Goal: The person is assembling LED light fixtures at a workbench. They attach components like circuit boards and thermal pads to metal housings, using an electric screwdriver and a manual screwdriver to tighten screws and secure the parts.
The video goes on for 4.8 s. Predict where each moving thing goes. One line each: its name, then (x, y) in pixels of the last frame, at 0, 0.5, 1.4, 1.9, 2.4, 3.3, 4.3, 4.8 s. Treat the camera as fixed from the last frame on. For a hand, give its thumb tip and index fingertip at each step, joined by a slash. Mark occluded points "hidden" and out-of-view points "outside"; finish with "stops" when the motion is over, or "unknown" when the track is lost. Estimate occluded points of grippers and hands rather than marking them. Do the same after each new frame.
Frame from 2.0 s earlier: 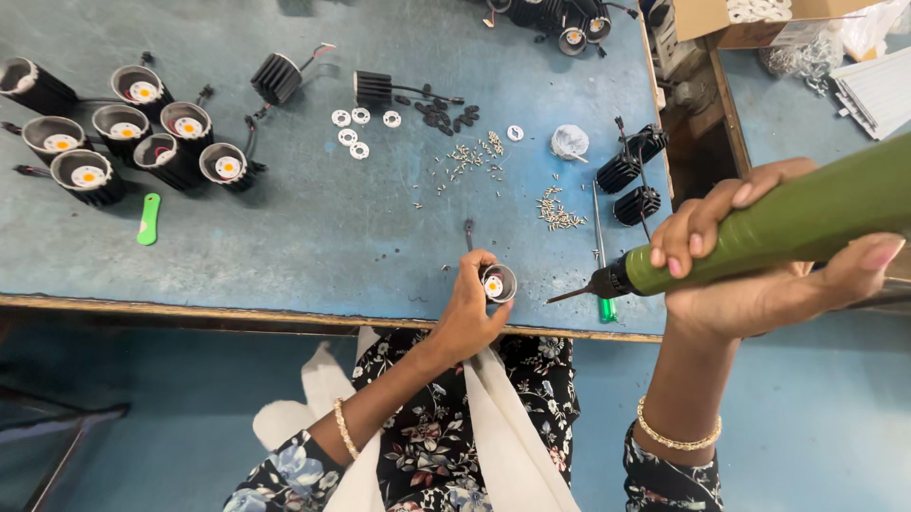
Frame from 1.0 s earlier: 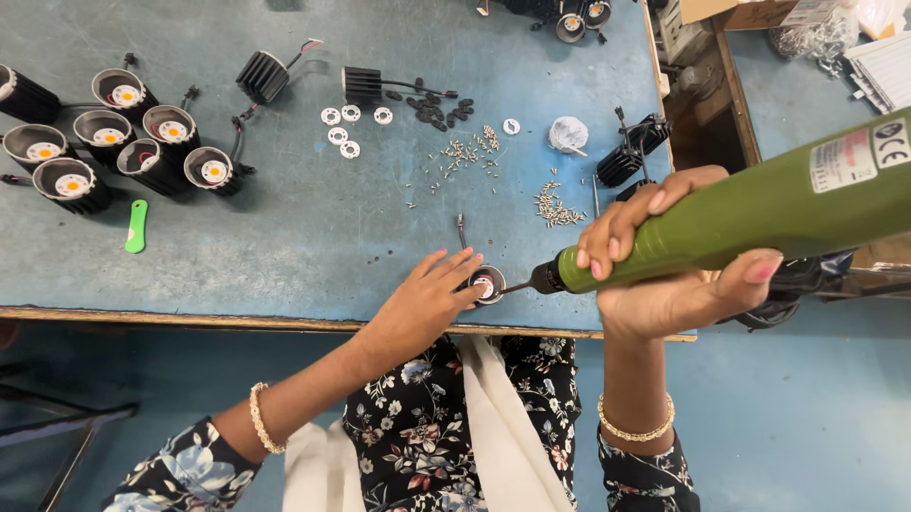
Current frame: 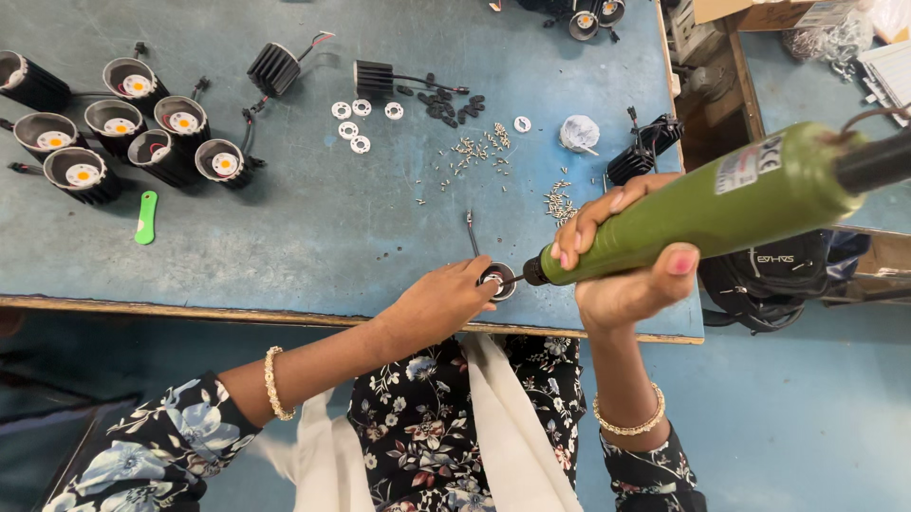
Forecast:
green electric screwdriver: (690, 216) (664, 226) (637, 205) (634, 197) (644, 196) (628, 203) (613, 201) (585, 168)
left hand: (492, 312)/(485, 289) (498, 308)/(493, 280) (499, 305)/(492, 279) (498, 305)/(490, 280) (506, 307)/(507, 289) (497, 310)/(487, 291) (496, 308)/(488, 284) (497, 308)/(488, 282)
right hand: (697, 261)/(623, 208) (657, 270)/(605, 210) (635, 260)/(594, 206) (638, 249)/(597, 196) (650, 245)/(619, 175) (630, 262)/(597, 193) (637, 262)/(587, 207) (614, 215)/(550, 203)

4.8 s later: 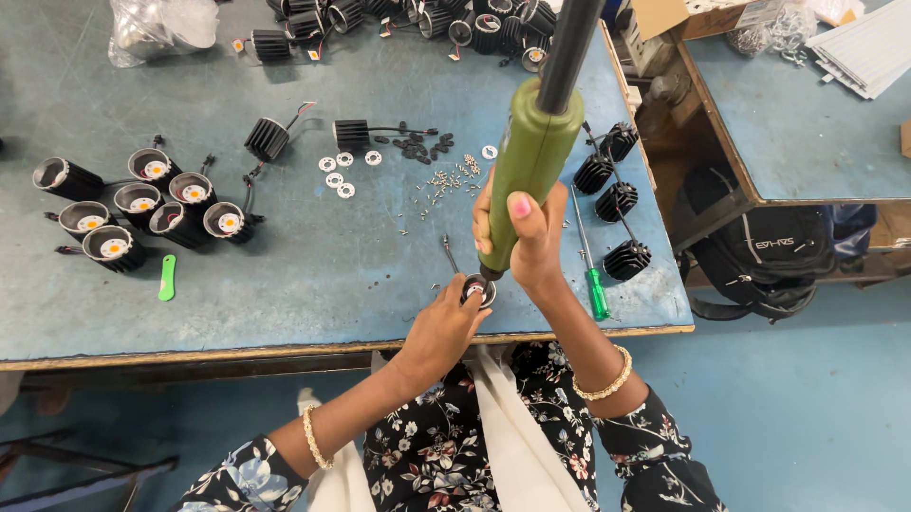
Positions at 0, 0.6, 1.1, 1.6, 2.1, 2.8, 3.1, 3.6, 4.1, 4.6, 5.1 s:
green electric screwdriver: (527, 174) (550, 198) (564, 172) (661, 108) (629, 83) stops
green-handled manual screwdriver: (588, 262) (588, 262) (588, 262) (588, 262) (588, 262) (672, 281) (580, 297) (506, 251) (478, 245) (528, 319) (530, 322)
right hand: (520, 198)/(490, 203) (540, 237)/(513, 206) (562, 204)/(529, 172) (662, 129)/(610, 130) (626, 255)/(637, 254) (736, 307)/(740, 306) (685, 312)/(693, 307) (573, 282)/(591, 272) (533, 288)/(547, 276) (583, 370)/(592, 345) (581, 364)/(591, 352)

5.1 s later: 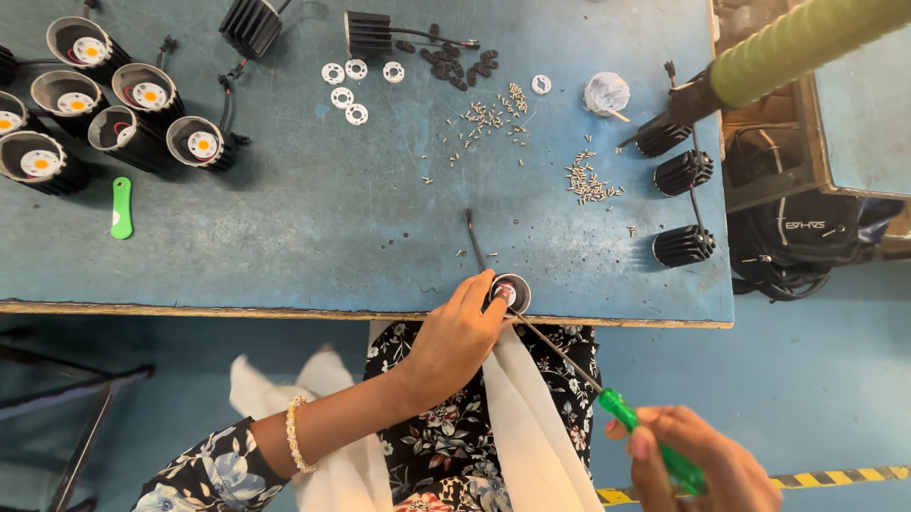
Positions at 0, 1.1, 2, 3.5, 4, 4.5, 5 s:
green electric screwdriver: (804, 38) (804, 38) (804, 38) (847, 153) (881, 168) (869, 173) (870, 186)
green-handled manual screwdriver: (604, 393) (591, 388) (619, 297) (625, 344) stops
left hand: (506, 320)/(498, 289) (507, 318)/(492, 297) (479, 318)/(493, 285) (503, 307)/(509, 270) (555, 298)/(548, 281) (542, 291)/(543, 278) (541, 290)/(527, 284)
right hand: (639, 423)/(654, 412) (609, 404)/(608, 391) (637, 318)/(635, 300) outside/(801, 122) outside/(836, 152) outside/(840, 173) outside/(863, 183)

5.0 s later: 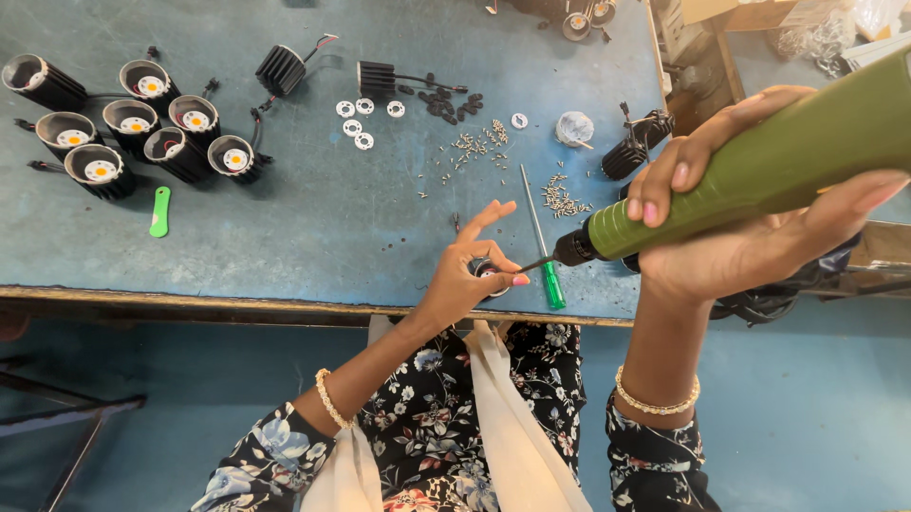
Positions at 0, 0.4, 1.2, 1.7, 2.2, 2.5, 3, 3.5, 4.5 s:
green electric screwdriver: (754, 168) (694, 190) (665, 218) (653, 209) (650, 219) (653, 217) (622, 207) (616, 196) (614, 193)
left hand: (523, 283)/(511, 279) (477, 291)/(499, 279) (484, 309)/(491, 280) (480, 312)/(486, 287) (484, 308)/(488, 286) (482, 306)/(485, 289) (477, 303)/(480, 290) stops
right hand: (901, 210)/(728, 150) (726, 240)/(642, 172) (596, 223)/(619, 193) (659, 253)/(610, 191) (658, 263)/(608, 203) (660, 263)/(619, 195) (632, 248)/(586, 194) (626, 242)/(575, 193) (631, 240)/(577, 195)

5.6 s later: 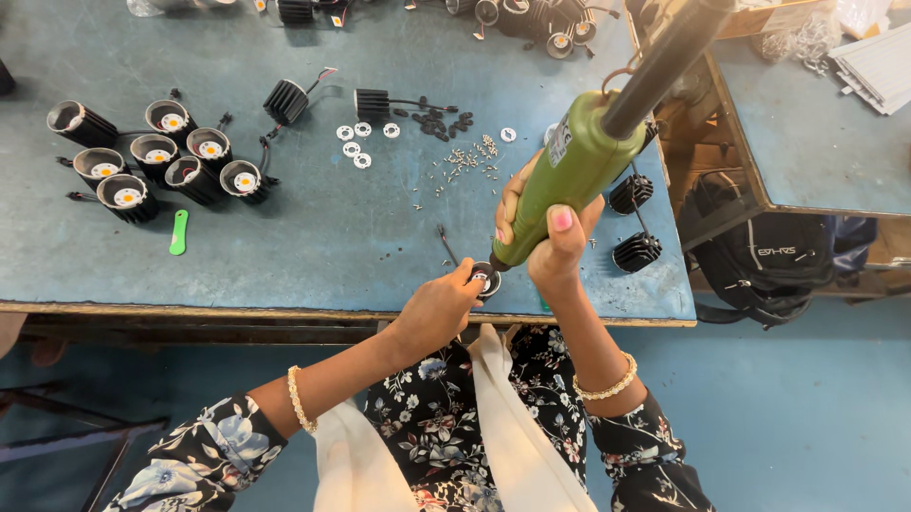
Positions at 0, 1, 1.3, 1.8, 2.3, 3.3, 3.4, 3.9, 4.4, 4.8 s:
green electric screwdriver: (567, 176) (684, 96) (683, 101) (682, 135) stops
left hand: (468, 302)/(473, 290) (479, 302)/(485, 268) (485, 299)/(477, 246) (480, 297)/(478, 252) (472, 300)/(484, 247) (470, 289)/(476, 287) (470, 289)/(476, 289) (474, 298)/(476, 292) (479, 279)/(488, 247) (492, 305)/(485, 251)
right hand: (562, 209)/(524, 183) (707, 105)/(639, 101) (698, 112)/(649, 102) (692, 182)/(709, 160) (480, 312)/(495, 265) (483, 311)/(495, 271) (482, 310)/(494, 271) (482, 310)/(495, 272) (482, 308)/(494, 268) (556, 246)/(562, 226)

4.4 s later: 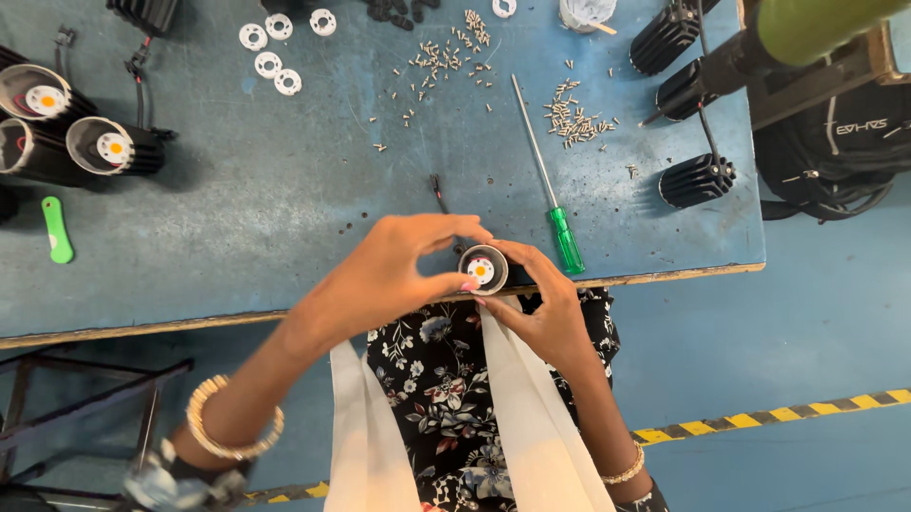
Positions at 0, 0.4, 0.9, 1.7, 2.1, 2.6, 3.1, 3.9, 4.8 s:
green electric screwdriver: (811, 26) (811, 26) outside (731, 15) stops
green-handled manual screwdriver: (549, 188) (549, 188) (549, 188) (613, 198) (690, 323) (648, 291) (626, 278) (583, 267) (554, 256)
left hand: (472, 285)/(482, 230) (492, 306)/(477, 231) (491, 240)/(489, 200) (492, 304)/(489, 235) (497, 303)/(494, 234) stops
right hand: (479, 302)/(492, 246) (582, 229)/(594, 198) outside (633, 238)/(644, 226) (746, 347)/(794, 321) (702, 303)/(750, 292) (656, 275)/(708, 259) (593, 300)/(588, 259) (545, 270)/(507, 232)

